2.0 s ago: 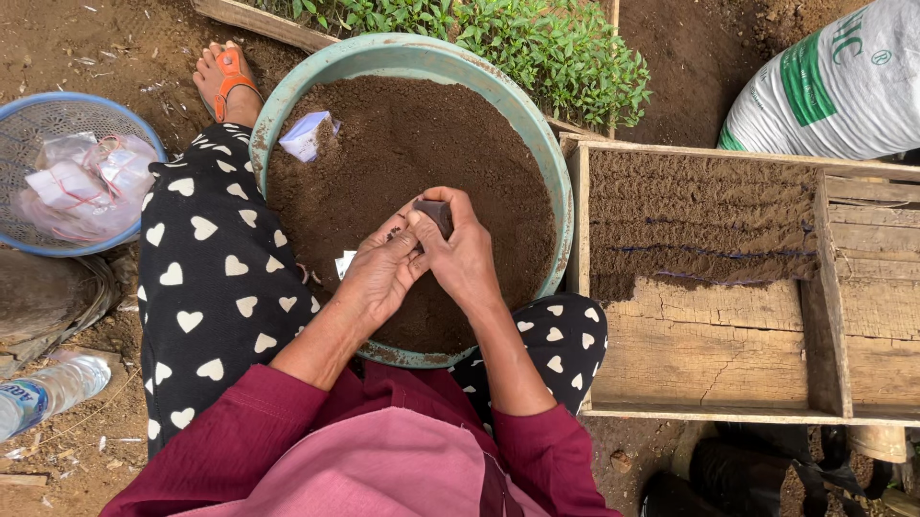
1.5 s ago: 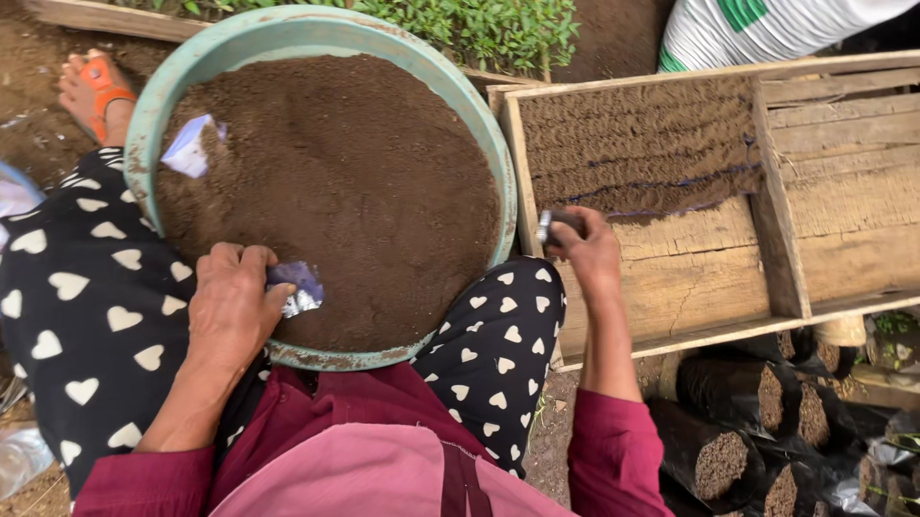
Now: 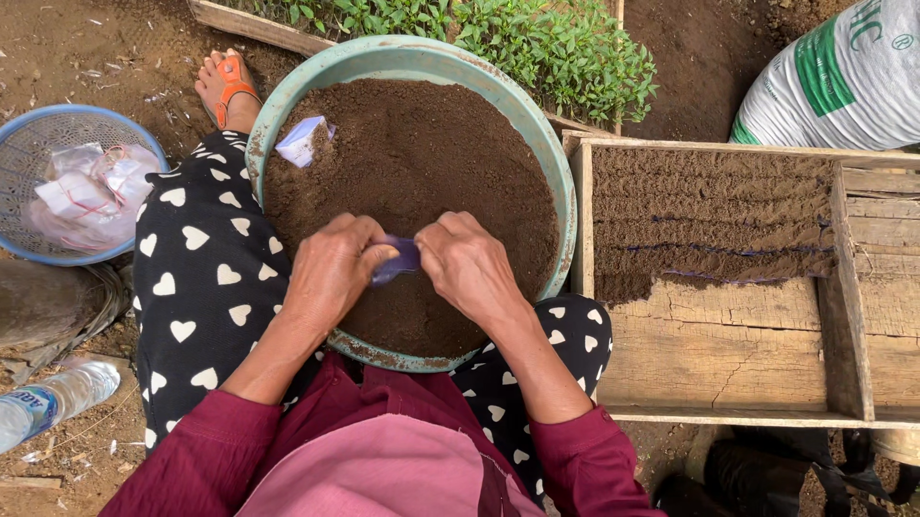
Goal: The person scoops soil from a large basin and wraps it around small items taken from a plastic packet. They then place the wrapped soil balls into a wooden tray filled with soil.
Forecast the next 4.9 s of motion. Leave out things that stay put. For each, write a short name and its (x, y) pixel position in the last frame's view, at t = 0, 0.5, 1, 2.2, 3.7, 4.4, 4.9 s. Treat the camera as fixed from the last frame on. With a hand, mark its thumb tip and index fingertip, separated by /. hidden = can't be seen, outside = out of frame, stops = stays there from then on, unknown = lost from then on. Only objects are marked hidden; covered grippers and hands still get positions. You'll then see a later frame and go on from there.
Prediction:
small plastic seedling bag: (397, 258) (411, 239) (423, 239) (422, 245) (428, 235) (407, 219) (401, 214)
left hand: (392, 247)/(383, 245) (411, 247)/(411, 245) (406, 249)/(412, 246) (414, 236)/(421, 235) (422, 241)/(423, 227) (386, 210)/(393, 195) (388, 206)/(395, 197)
right hand: (426, 244)/(424, 249) (425, 252)/(436, 259) (444, 244)/(444, 244) (508, 222)/(509, 227) (442, 219)/(427, 206) (442, 207)/(435, 177) (427, 209)/(414, 189)

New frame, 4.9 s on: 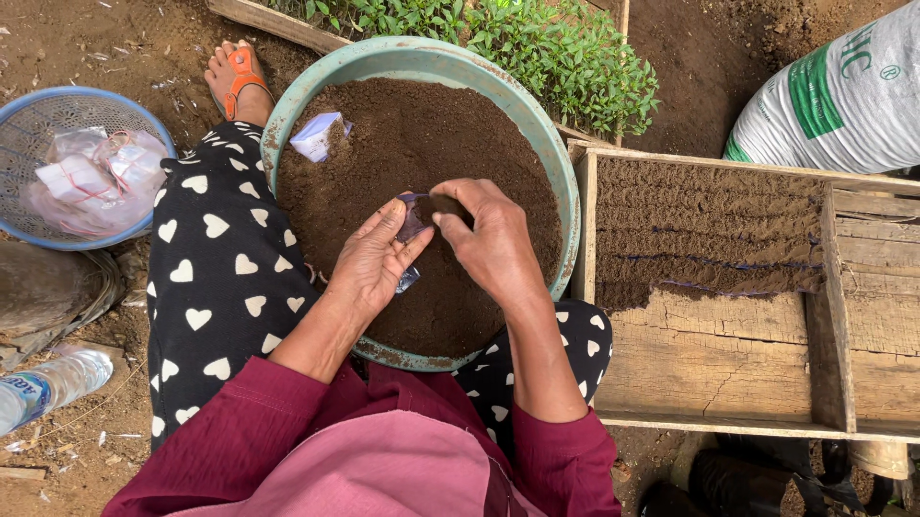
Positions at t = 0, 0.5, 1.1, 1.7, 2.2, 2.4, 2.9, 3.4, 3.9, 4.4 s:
small plastic seedling bag: (417, 215) (426, 218) (654, 287) (651, 287) hidden hidden hidden hidden hidden hidden
small plastic seedling bag: (407, 280) (402, 277) (396, 273) (428, 244) (434, 252) (425, 259) (438, 235) (428, 237) (437, 234) (434, 224)
left hand: (399, 207)/(405, 198) (417, 223)/(423, 206) (389, 283)/(372, 247) (416, 250)/(401, 223) (428, 235)/(421, 235) (426, 246)/(415, 244) (429, 244)/(428, 242) (418, 235)/(429, 233) (430, 225)/(434, 223) (418, 230)/(423, 224)
right hand: (443, 212)/(431, 191) (440, 207)/(452, 181) (650, 285)/(656, 276) (649, 290)/(648, 291) (524, 217)/(508, 202) (446, 235)/(435, 224) (439, 247)/(454, 258) (495, 212)/(484, 214) (492, 202)/(474, 213) (495, 124)/(486, 121)

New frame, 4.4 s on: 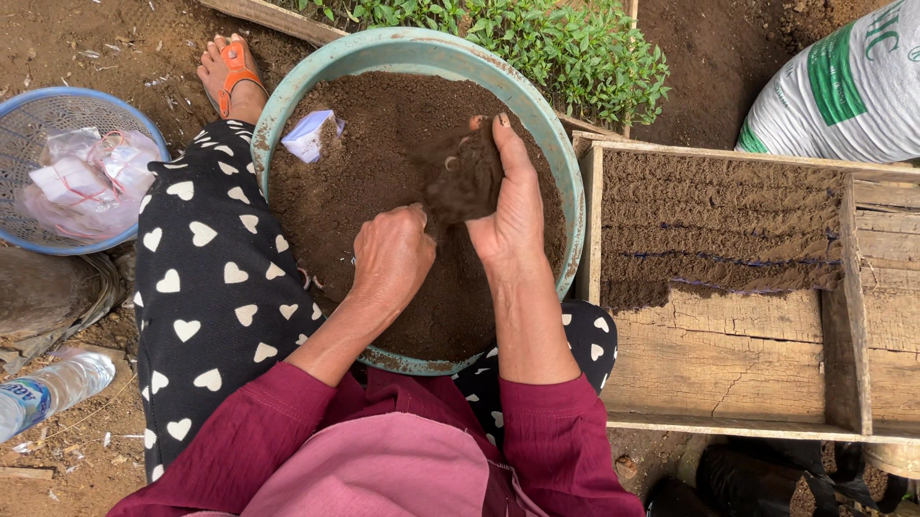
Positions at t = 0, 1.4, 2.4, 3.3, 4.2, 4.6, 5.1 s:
small plastic seedling bag: (433, 230) (446, 208) (404, 213) (414, 218) (698, 295) (674, 283) hidden
small plastic seedling bag: hidden hidden (394, 269) hidden (384, 264) (405, 246) (448, 219)
left hand: (417, 235)/(422, 228) (421, 235)/(424, 216) (383, 199)/(393, 186) (400, 212)/(407, 207) (370, 269)/(367, 244) (382, 251)/(381, 245) (432, 219)/(433, 209)
right hand: (494, 125)/(485, 121) (467, 191)/(458, 186) (422, 226)/(432, 188) (440, 208)/(426, 183) (693, 301)/(702, 290) (666, 293)/(666, 286) (646, 264)/(657, 270)

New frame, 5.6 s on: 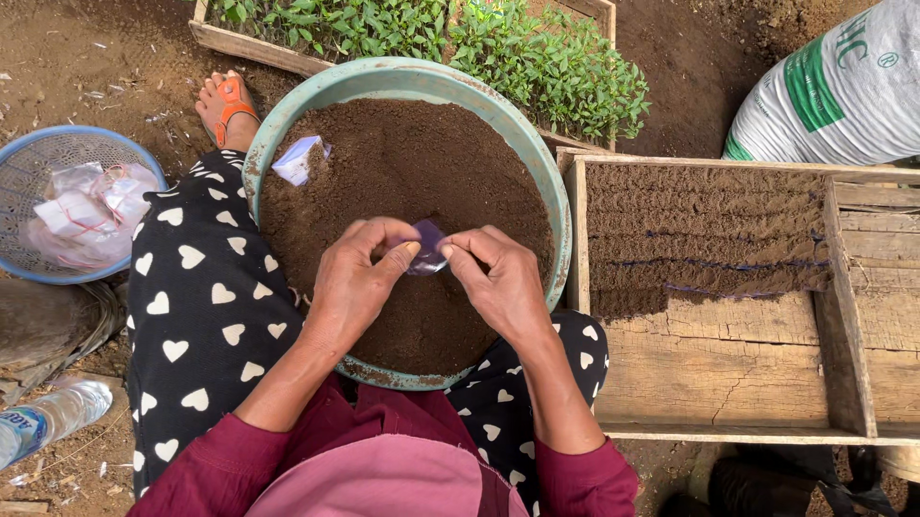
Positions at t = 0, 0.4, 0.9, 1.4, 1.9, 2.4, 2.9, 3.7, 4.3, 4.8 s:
small plastic seedling bag: (427, 248) (436, 246) (416, 255) (418, 249) (415, 258) (411, 256) (402, 242) (378, 227) (399, 226) (555, 267)
stack of small plastic bags: (298, 161) (298, 161) (298, 161) (298, 161) (298, 161) (298, 161) (298, 161) (298, 161) (298, 161) (318, 150)
left hand: (411, 244)/(413, 234) (429, 256)/(431, 252) (405, 250)/(417, 244) (407, 247)/(414, 243) (395, 252)/(400, 254) (391, 245)/(397, 241) (385, 227)/(399, 219) (363, 220)/(371, 212) (385, 235)/(393, 215) (313, 153)/(310, 146)
right hand: (445, 248)/(440, 251) (435, 265)/(450, 272) (468, 234)/(480, 248) (477, 177)/(459, 186) (443, 152)/(435, 155) (415, 215)/(402, 206) (415, 226)/(406, 215) (393, 223)/(382, 199) (385, 224)/(399, 201) (553, 265)/(557, 252)

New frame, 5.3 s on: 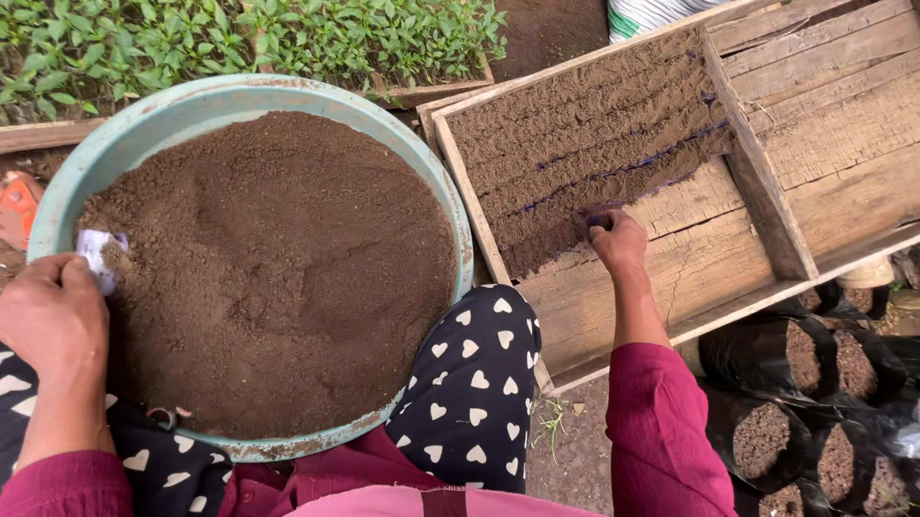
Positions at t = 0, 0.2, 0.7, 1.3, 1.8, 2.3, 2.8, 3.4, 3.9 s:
stack of small plastic bags: (98, 257) (100, 253) (83, 259) (193, 343) (209, 389) (224, 443) (233, 414) (252, 379) (232, 409)
left hand: (75, 262)/(81, 259) (81, 268)/(86, 261) (51, 267)/(53, 263) (195, 318)/(212, 312) (216, 340)/(233, 330) (215, 344)/(253, 369) (249, 314)/(276, 326) (210, 307)/(256, 329) (231, 317)/(259, 337)
right hand: (594, 231)/(598, 220) (584, 225)/(587, 218) (581, 212)/(592, 215) (199, 282)/(211, 290) (241, 265)/(265, 312) (190, 324)/(236, 363) (197, 313)/(240, 350) (275, 267)/(298, 298) (223, 264)/(241, 316)

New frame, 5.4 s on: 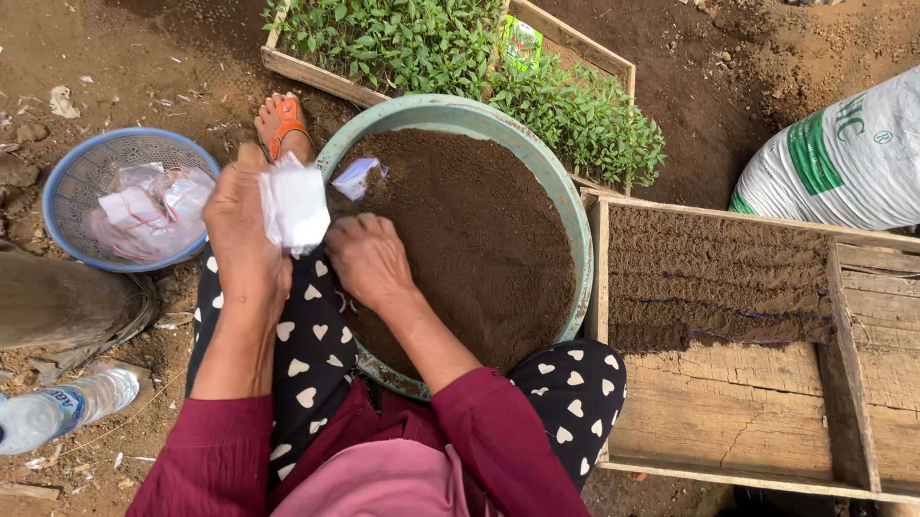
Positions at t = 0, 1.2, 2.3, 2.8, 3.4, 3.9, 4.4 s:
stack of small plastic bags: (295, 205) (325, 224) (364, 227) (369, 264) stops
scissors: (345, 302) (383, 243) (386, 206) stops
small plastic seedling bag: hidden hidden (496, 251) (472, 260) (467, 242) (469, 260) (461, 264)
left hand: (250, 150)/(275, 180) (299, 176)/(308, 199) (422, 246)/(424, 246) (454, 255)/(453, 257) (442, 244)/(446, 247) (452, 256)/(454, 263) (449, 260)/(447, 263)
right hand: (330, 248)/(333, 245) (386, 263)/(389, 248) (501, 245)/(493, 239) (495, 258)/(488, 258) (496, 265)/(486, 257) (482, 263)/(480, 257) (467, 276)/(462, 262)

